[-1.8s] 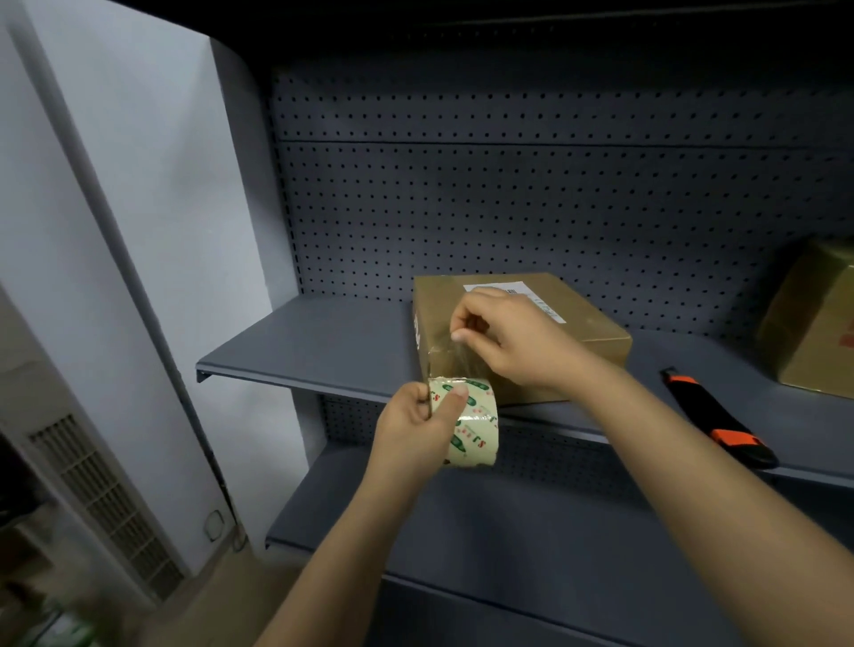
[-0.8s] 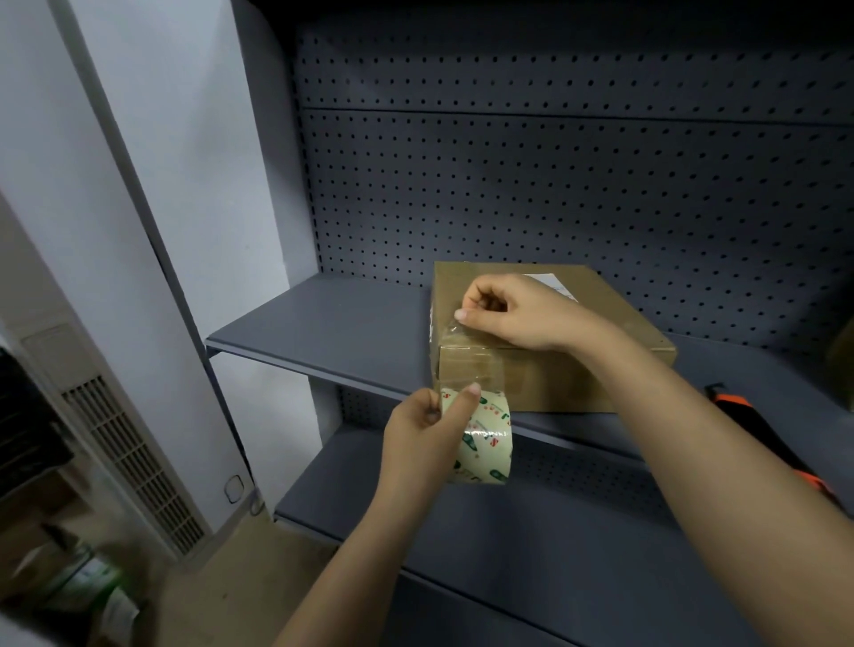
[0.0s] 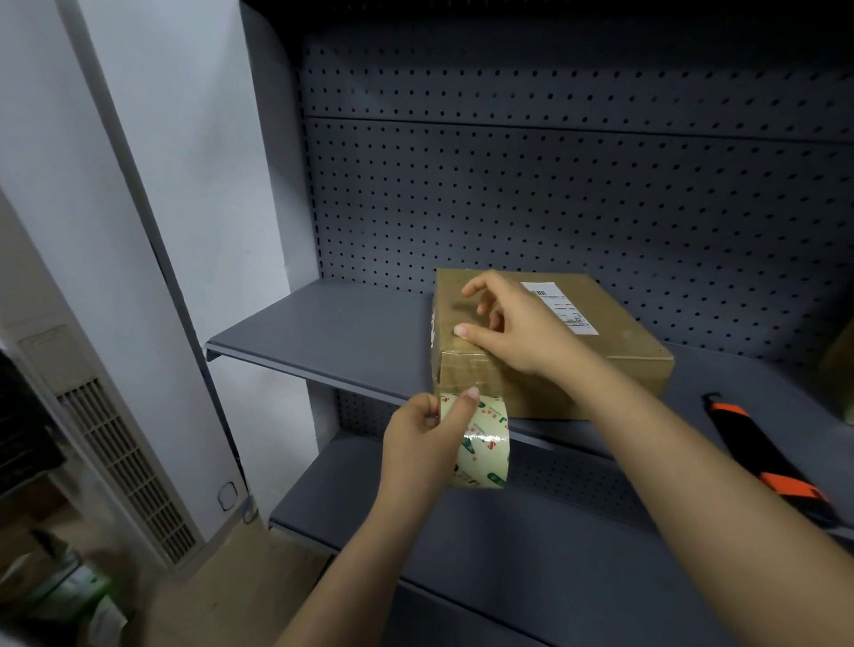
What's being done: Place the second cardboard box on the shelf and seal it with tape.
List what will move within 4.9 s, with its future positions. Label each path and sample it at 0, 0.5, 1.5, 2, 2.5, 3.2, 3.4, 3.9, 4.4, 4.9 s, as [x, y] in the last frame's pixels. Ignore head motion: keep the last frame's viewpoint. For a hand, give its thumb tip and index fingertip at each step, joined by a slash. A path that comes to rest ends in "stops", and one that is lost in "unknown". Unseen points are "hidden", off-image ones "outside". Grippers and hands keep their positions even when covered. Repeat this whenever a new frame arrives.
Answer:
roll of clear tape with green print: [476, 442] [477, 443] [441, 442] [439, 435] [462, 441] [592, 490] stops
black and orange utility knife: [766, 460] [766, 460] [766, 460] [766, 460] [766, 460] [766, 460] [763, 446] [782, 433] [727, 401] [635, 391]
left hand: [473, 388]/[461, 426] [460, 378]/[455, 423] [433, 386]/[414, 426] [426, 379]/[423, 409] [463, 390]/[442, 406] [578, 440]/[553, 451] [579, 443]/[554, 458] [579, 445]/[556, 459] [575, 449]/[536, 444] [561, 435]/[540, 435]
right hand: [459, 327]/[464, 295] [458, 350]/[453, 347] [445, 360]/[442, 347] [445, 370]/[443, 350] [506, 364]/[499, 355] [734, 456]/[728, 441] [737, 454]/[766, 431] [772, 445]/[795, 417] [731, 438]/[742, 384] [631, 415]/[625, 371]

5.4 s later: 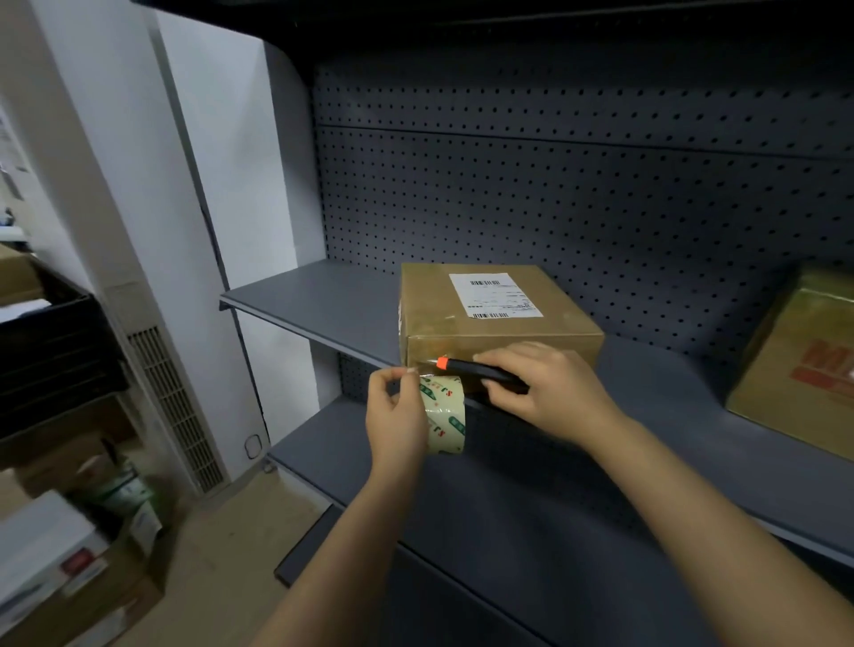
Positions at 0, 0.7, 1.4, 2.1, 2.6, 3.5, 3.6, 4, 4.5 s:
roll of clear tape with green print: [438, 414] [440, 412] [438, 411] [434, 412] [415, 440] [393, 423] [388, 422] [375, 421] [339, 406]
black and orange utility knife: [480, 372] [483, 367] [486, 303] [494, 307] stops
left hand: [411, 372]/[415, 371] [404, 371]/[413, 373] [410, 369]/[413, 370] [407, 368]/[410, 371] [385, 399]/[392, 403] [370, 376]/[373, 383] [368, 376]/[370, 381] [361, 375]/[360, 382] [330, 361]/[334, 366]
right hand: [489, 383]/[477, 360] [490, 371]/[471, 347] [475, 312]/[482, 297] [420, 344]/[417, 337] [420, 349]/[411, 324] [431, 336]/[443, 308] [431, 335]/[442, 307] [400, 348]/[400, 340] [358, 364]/[364, 373]

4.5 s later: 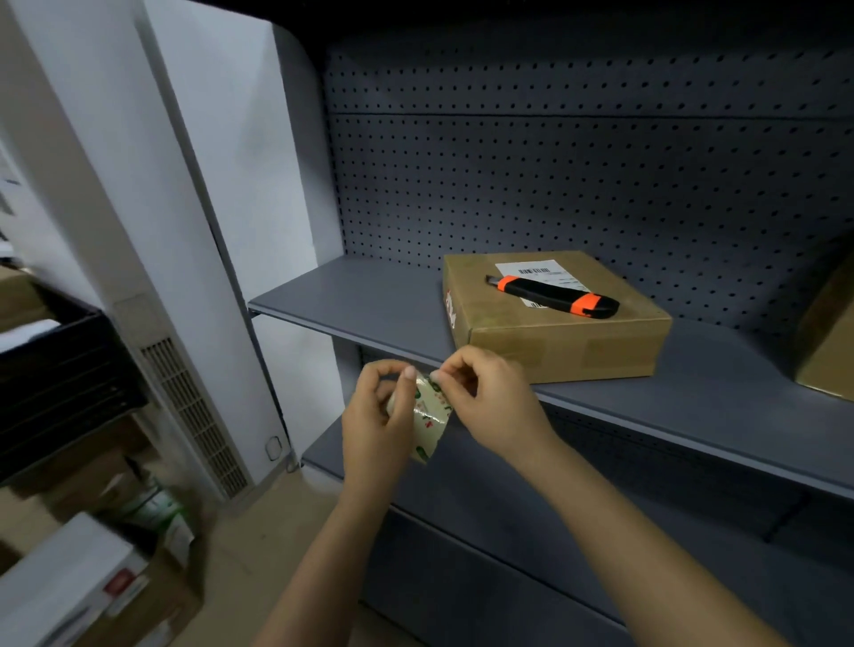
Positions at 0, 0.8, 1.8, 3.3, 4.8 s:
roll of clear tape with green print: [424, 416] [393, 348] [433, 341] [437, 353] [549, 422]
left hand: [409, 370]/[414, 375] [410, 315]/[385, 343] [458, 298]/[433, 320] [448, 306]/[422, 336] [555, 371]/[540, 412]
right hand: [436, 371]/[441, 379] [434, 308]/[433, 318] [495, 293]/[498, 306] [477, 319]/[474, 306] [578, 359]/[586, 334]

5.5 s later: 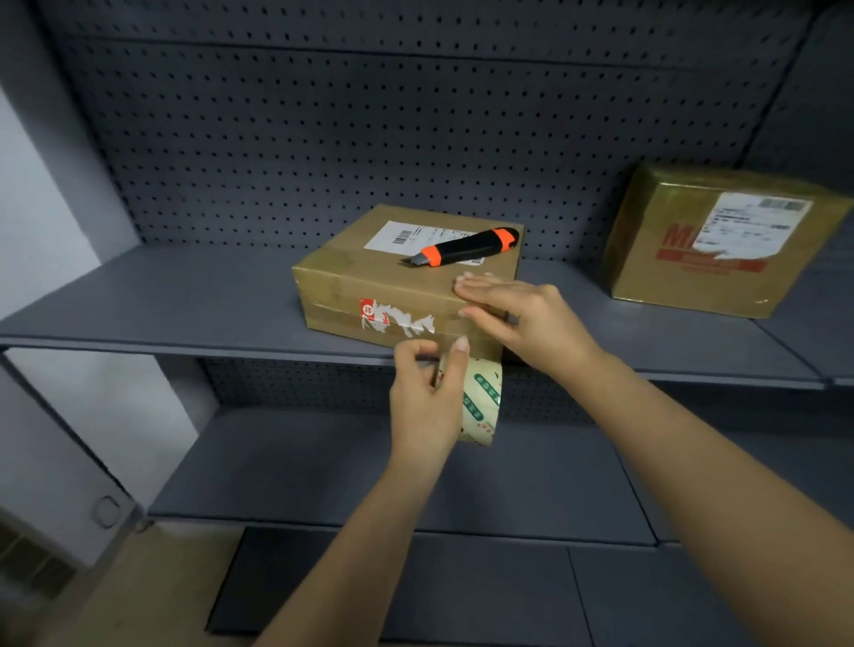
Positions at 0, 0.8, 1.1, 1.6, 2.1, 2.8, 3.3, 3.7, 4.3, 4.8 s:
black and orange utility knife: [463, 248] [464, 246] [447, 250] [500, 242] [524, 333] [527, 344] [575, 327] [485, 252] [446, 257] [446, 257]
left hand: [462, 339]/[446, 351] [460, 333]/[455, 343] [451, 335]/[454, 341] [443, 342]/[451, 342] [447, 338]/[451, 341] [441, 337]/[449, 341] [447, 343]/[455, 342] [447, 340]/[452, 343] [443, 342]/[450, 347] [443, 357]/[450, 358]
right hand: [464, 317]/[461, 285] [491, 243]/[484, 229] [460, 254]/[445, 219] [515, 246]/[498, 238] [524, 346]/[526, 330] [525, 346]/[523, 324] [568, 331]/[581, 317] [491, 261]/[486, 241] [455, 288]/[447, 286] [461, 317]/[452, 301]

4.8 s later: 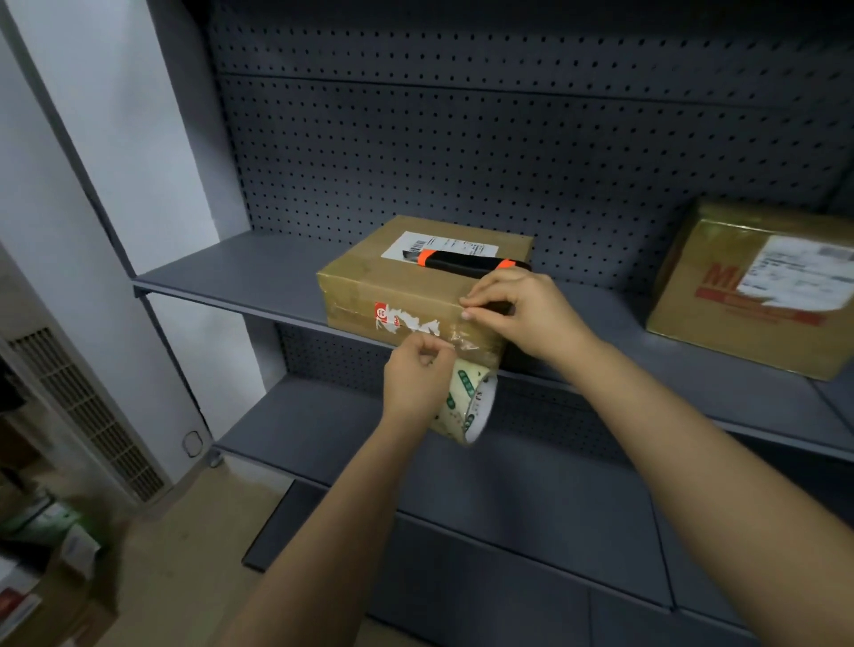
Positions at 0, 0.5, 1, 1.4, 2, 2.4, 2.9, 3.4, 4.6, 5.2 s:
roll of clear tape with green print: [463, 402] [442, 432] [455, 417] [428, 413] [444, 417] [445, 412] [410, 388] [412, 341] [402, 333] [398, 340]
flat cardboard box with white label: [424, 285] [424, 285] [436, 289] [469, 292] stops
left hand: [444, 350]/[450, 352] [423, 381]/[429, 383] [436, 363]/[441, 366] [401, 363]/[407, 369] [433, 370]/[437, 372] [443, 366]/[419, 363] [423, 368]/[403, 390] [436, 337]/[414, 349] [420, 341]/[401, 348] [417, 341]/[392, 340]
right hand: [462, 317]/[459, 303] [460, 340]/[465, 305] [476, 339]/[455, 297] [446, 340]/[437, 301] [452, 378]/[454, 375] [450, 370]/[454, 375] [451, 357]/[450, 357] [474, 337]/[474, 337] [456, 314]/[446, 298] [439, 319]/[425, 302]

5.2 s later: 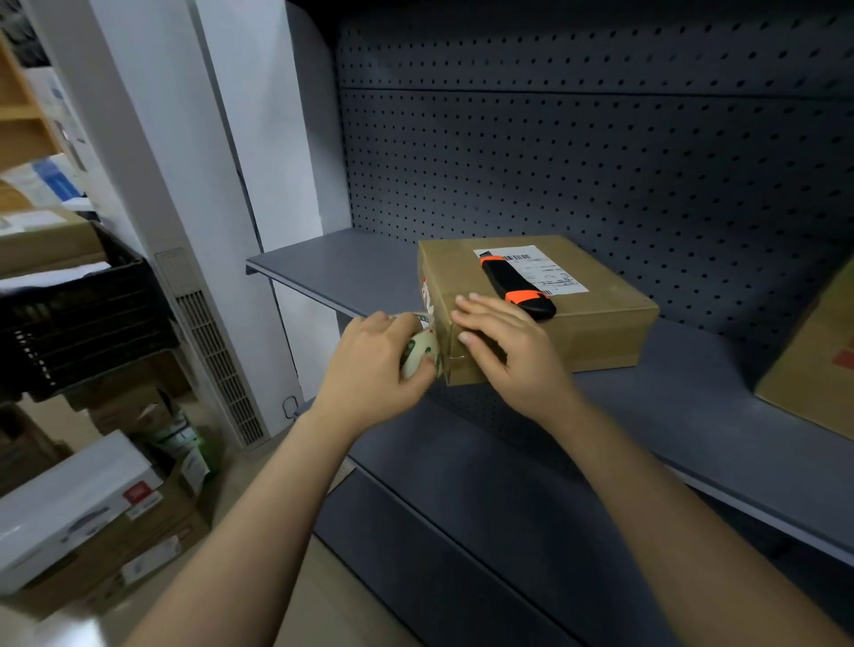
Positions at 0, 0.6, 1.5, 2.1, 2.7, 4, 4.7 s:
roll of clear tape with green print: [416, 347] [386, 334] [401, 320] [396, 314] [418, 329] [440, 332] [439, 334]
black and orange utility knife: [515, 285] [515, 285] [515, 285] [515, 285] [515, 285] [563, 319] [513, 417]
left hand: [433, 351]/[413, 346] [417, 344]/[399, 339] [429, 333]/[413, 326] [424, 334]/[402, 320] [455, 328]/[446, 331] [484, 336]/[476, 346] [483, 335]/[476, 346]
right hand: [465, 333]/[456, 313] [464, 330]/[452, 318] [439, 330]/[460, 325] [451, 323]/[462, 329] [484, 340]/[504, 339] [574, 342]/[574, 331] [508, 434]/[518, 422]

